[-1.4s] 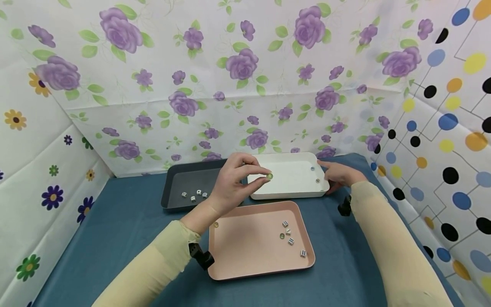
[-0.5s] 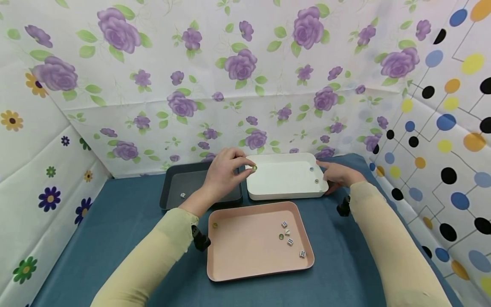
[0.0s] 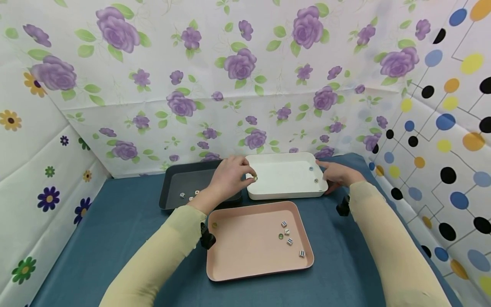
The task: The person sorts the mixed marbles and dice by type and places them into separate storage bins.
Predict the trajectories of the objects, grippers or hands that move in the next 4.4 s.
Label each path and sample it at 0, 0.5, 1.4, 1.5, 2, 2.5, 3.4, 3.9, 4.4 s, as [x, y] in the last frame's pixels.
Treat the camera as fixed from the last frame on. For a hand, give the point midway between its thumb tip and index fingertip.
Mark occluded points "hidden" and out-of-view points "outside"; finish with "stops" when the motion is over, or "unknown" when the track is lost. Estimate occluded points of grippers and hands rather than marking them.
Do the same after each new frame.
left hand: [252, 179] [252, 183] [246, 179] [245, 179] [245, 177] [247, 181] [251, 192] [261, 205] [271, 212]

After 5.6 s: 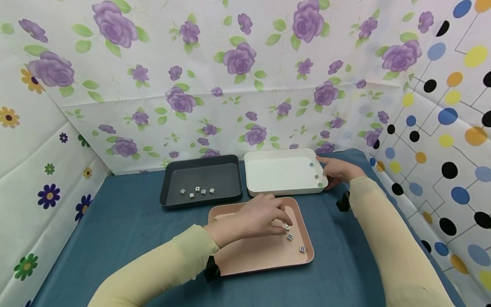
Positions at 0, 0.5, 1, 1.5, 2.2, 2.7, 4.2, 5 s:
white die with dark pips: [290, 237] [290, 237] [290, 238] [291, 237] [291, 234] [291, 224] [286, 194] [271, 184]
left hand: [285, 227] [286, 231] [286, 233] [287, 235] [287, 230] [286, 222] [281, 193] [264, 183]

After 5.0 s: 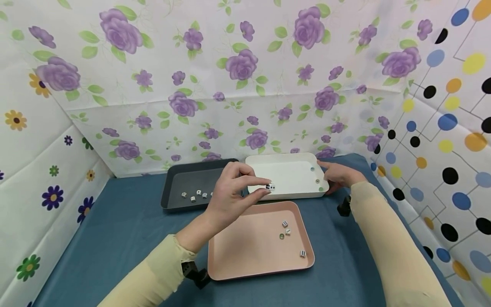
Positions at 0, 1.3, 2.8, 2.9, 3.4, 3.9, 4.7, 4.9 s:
white die with dark pips: [272, 188] [230, 168] [225, 169] [225, 170] [224, 178] [223, 187] [223, 192] [223, 192]
left hand: [265, 186] [225, 169] [222, 170] [221, 172] [221, 179] [221, 188] [217, 185] [217, 181]

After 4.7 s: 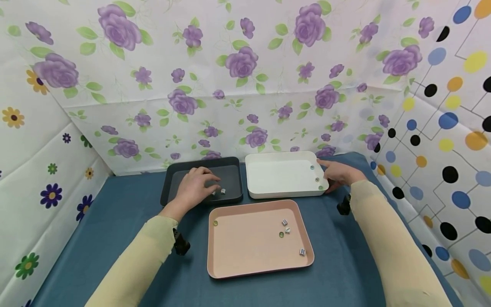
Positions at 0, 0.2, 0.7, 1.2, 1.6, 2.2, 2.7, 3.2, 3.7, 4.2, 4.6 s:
left hand: [217, 184] [217, 179] [220, 171] [228, 171] [241, 176] [260, 186] [280, 202] [294, 218] [298, 227] [298, 238] [296, 245]

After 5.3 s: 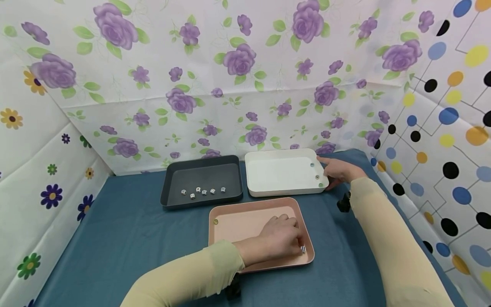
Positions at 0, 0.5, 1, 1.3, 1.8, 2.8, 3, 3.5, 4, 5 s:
white die with dark pips: [303, 249] [297, 239] [294, 221] [287, 207] [277, 193] [252, 174] [246, 170] [233, 163] [225, 160] [212, 164]
left hand: [296, 247] [291, 237] [288, 219] [281, 206] [272, 192] [248, 174] [242, 170] [229, 163] [222, 161] [210, 164]

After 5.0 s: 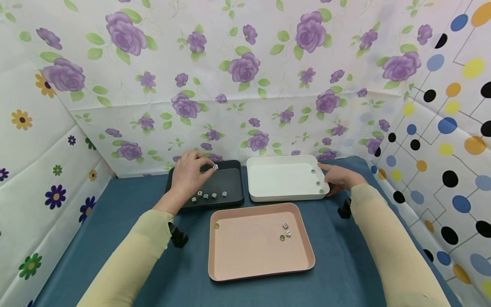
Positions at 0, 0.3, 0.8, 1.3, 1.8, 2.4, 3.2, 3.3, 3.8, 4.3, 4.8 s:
white die with dark pips: [215, 167] [214, 169] [212, 176] [211, 183] [210, 193] stops
left hand: [212, 168] [211, 171] [209, 178] [208, 183] [207, 183] [211, 170] [231, 167] [234, 168] [254, 176] [271, 188] [282, 197]

